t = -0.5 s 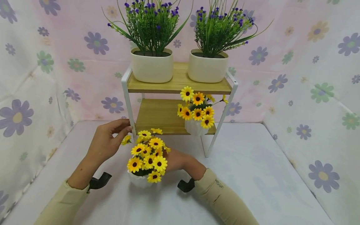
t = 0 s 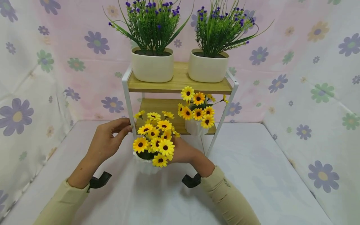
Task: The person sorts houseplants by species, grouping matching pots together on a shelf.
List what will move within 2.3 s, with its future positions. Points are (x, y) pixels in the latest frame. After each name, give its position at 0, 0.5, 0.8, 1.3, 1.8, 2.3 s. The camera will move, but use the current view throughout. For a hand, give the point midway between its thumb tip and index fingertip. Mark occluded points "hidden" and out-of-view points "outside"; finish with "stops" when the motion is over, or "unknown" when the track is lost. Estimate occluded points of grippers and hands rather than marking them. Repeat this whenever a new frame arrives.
white pot of yellow sunflowers: (152, 148) (155, 129) (155, 121) (156, 114) stops
right hand: (151, 150) (152, 134) (151, 126) (151, 115) (147, 113) unknown

